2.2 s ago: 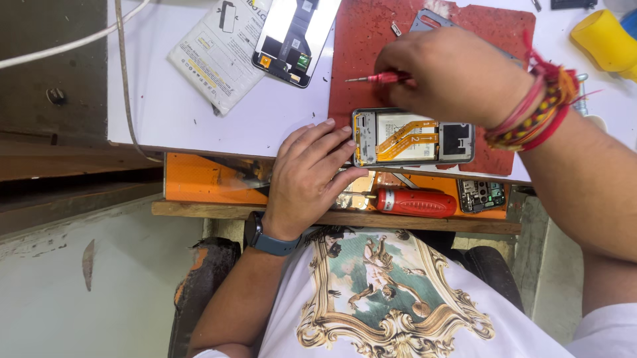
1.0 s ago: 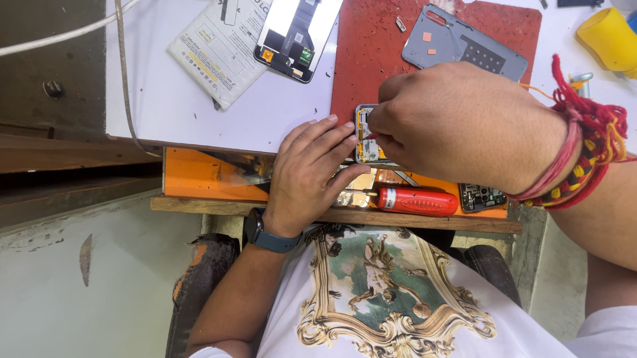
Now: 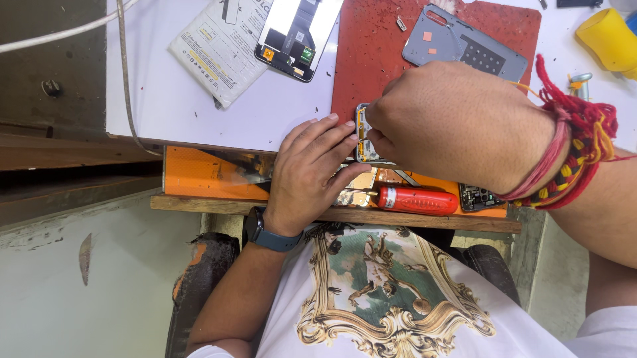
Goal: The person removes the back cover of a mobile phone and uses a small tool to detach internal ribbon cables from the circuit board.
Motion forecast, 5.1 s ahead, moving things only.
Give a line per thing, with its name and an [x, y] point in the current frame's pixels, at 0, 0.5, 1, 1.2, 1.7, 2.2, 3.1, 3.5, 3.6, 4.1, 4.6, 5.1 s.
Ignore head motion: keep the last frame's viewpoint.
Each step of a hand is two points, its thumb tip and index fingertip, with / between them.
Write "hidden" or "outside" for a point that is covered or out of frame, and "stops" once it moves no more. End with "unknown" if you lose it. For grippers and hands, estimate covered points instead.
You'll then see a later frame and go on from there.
opened smartphone with orange ribbon cables: [366, 139] [366, 139] [366, 139] [366, 139] [366, 139] [366, 139] [366, 139] [438, 134] [444, 136] [448, 160] [382, 210] [392, 210]
small red precision screwdriver: hidden hidden hidden hidden [379, 128] [340, 154] [424, 68] [466, 107] [476, 117] [510, 150] [462, 163] hidden
grey phone midframe: [364, 139] [364, 139] [364, 139] [364, 139] [364, 139] [364, 139] [364, 139] [434, 134] [439, 136] [444, 160] [381, 211] [399, 212]
left hand: [367, 169]/[354, 139] [366, 169]/[353, 139] [367, 169]/[353, 139] [366, 169]/[353, 140] [366, 170]/[353, 141] [368, 170]/[350, 154] [373, 177]/[353, 119] [386, 172]/[380, 93] [383, 174]/[389, 99] [381, 213]/[378, 131] [380, 175]/[393, 199] [381, 180]/[389, 151]
right hand: [383, 136]/[403, 131] [391, 153]/[383, 143] [403, 147]/[387, 127] [401, 149]/[397, 132] [406, 135]/[375, 110] [365, 150]/[355, 131] [423, 84]/[432, 68] [450, 136]/[454, 95] [455, 144]/[458, 97] [467, 168]/[473, 147] [431, 195]/[444, 151] [411, 192]/[417, 180]

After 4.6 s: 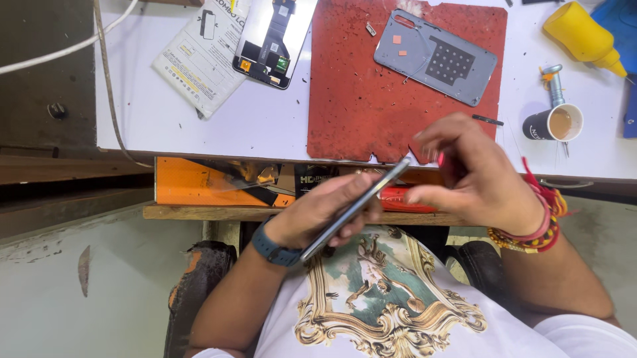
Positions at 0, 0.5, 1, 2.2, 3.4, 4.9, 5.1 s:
opened smartphone with orange ribbon cables: [356, 209] [357, 208] [377, 216] [375, 217] [379, 217] [379, 222] [386, 220]
small red precision screwdriver: [440, 158] hidden hidden hidden hidden [366, 179] [366, 179]
grey phone midframe: [358, 210] [366, 210] [390, 220] [390, 218] [385, 220] [380, 221] [387, 220]
left hand: [361, 175]/[379, 199] [359, 180]/[369, 151] [386, 190]/[392, 160] [388, 188]/[394, 166] [391, 184]/[406, 172] [381, 198]/[414, 204] [378, 191]/[424, 196]
right hand: [413, 192]/[422, 148] [394, 190]/[398, 178] [402, 182]/[452, 193] [406, 183]/[441, 190] [406, 189]/[438, 191] [408, 208]/[453, 170] [412, 213]/[443, 171]

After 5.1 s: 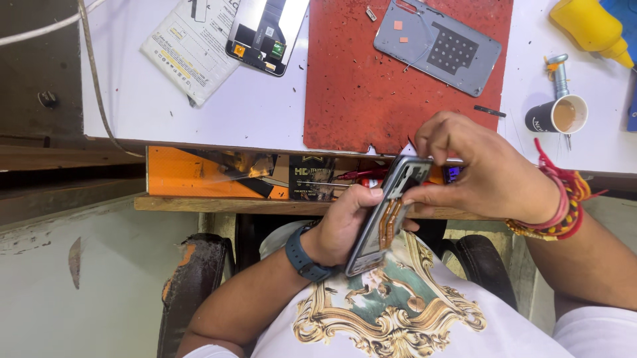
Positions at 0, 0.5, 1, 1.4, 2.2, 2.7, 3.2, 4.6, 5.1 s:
opened smartphone with orange ribbon cables: [386, 215] [381, 222] [372, 221] [372, 223] [360, 205] [371, 186] [366, 153] [393, 121] [389, 115]
grey phone midframe: [388, 215] [381, 222] [370, 222] [369, 225] [359, 210] [478, 85] [481, 53] stops
dark paper tea cup: [557, 115] [557, 115] [557, 115] [557, 115] [557, 115] [557, 115] [557, 115] [529, 244] hidden
left hand: [378, 185]/[425, 190] [358, 176]/[421, 179] [334, 179]/[404, 178] [329, 182]/[399, 194] [302, 154]/[380, 150] [322, 129]/[393, 142] [387, 138]/[394, 129] [389, 140]/[409, 93] [389, 89]/[400, 52]
right hand: [413, 207]/[445, 165] [407, 203]/[440, 166] [401, 227]/[421, 203] [397, 257]/[410, 232] [400, 238]/[400, 225] [510, 128]/[515, 127] [504, 141]/[512, 125] [487, 240]/[598, 214] [520, 312]/[581, 299]

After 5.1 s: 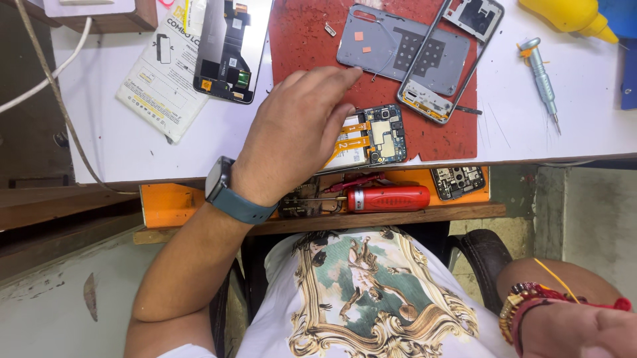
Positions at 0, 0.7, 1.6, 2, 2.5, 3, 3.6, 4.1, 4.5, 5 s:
dark paper tea cup: hidden hidden [561, 166] [547, 103] [540, 104] stops
left hand: [349, 108]/[355, 70] [370, 84]/[372, 62] [357, 7]/[346, 1] [346, 2]/[341, 9] [351, 7]/[343, 10] [353, 7]/[349, 1] [356, 7]/outside [360, 5]/outside [390, 35]/[399, 22] [404, 61]/[385, 49]
right hand: [510, 323]/[562, 313] [519, 334]/[541, 335] [514, 194]/[587, 152] [520, 135]/[601, 101] [518, 133]/[590, 102] [518, 133]/[597, 99] [530, 134]/[608, 102] [529, 132]/[607, 99] [531, 131]/[624, 105] [539, 135]/[615, 113]

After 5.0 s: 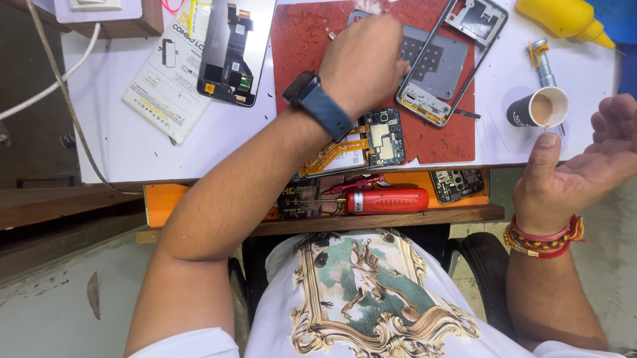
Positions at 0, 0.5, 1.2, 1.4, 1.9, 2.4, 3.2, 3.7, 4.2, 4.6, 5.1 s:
left hand: [405, 66]/[386, 54] [395, 55]/[388, 40] [384, 55]/[386, 45] [391, 62]/[390, 49] [383, 47]/[386, 39] [383, 58]/[378, 44] [367, 140]/[349, 116] [359, 189]/[345, 155] [347, 204]/[333, 166] [246, 178]/[236, 152] [251, 183]/[238, 157]
right hand: [540, 139]/[615, 117] [540, 138]/[607, 114] [534, 143]/[609, 115] [534, 143]/[607, 115] [534, 144]/[604, 116] [539, 146]/[610, 120] [405, 51]/[416, 21] [392, 25]/[399, 9] [365, 14]/[380, 6] unknown

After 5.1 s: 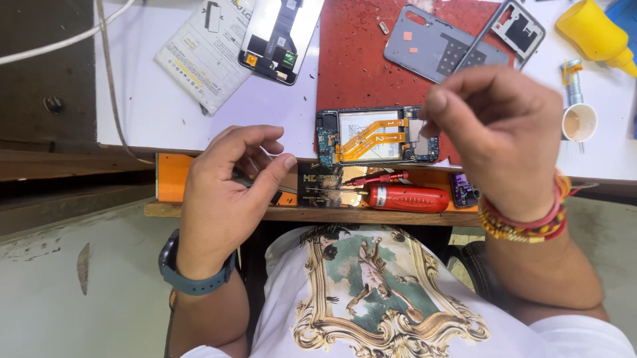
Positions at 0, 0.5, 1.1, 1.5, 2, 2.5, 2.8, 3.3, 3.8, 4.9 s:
thin antenna cable: [420, 134] [397, 177] [383, 181] [376, 173] [375, 177] [373, 192] [372, 186] [364, 167] [349, 165] [348, 167]
left hand: [289, 159]/[280, 130] [309, 159]/[306, 139] [313, 169]/[316, 150] [325, 177]/[322, 151] [349, 185]/[341, 161] [365, 206]/[370, 191] [350, 191]/[348, 181] [323, 168]/[324, 153] [321, 176]/[320, 165] [325, 176]/[322, 161]
right hand: [437, 94]/[438, 98] [433, 136]/[431, 139] [418, 147]/[418, 144] [411, 143]/[410, 141] [404, 166]/[397, 152] [383, 193]/[383, 178] [377, 196]/[378, 181] [370, 173]/[372, 164] [358, 171]/[361, 165] [354, 173]/[363, 175]

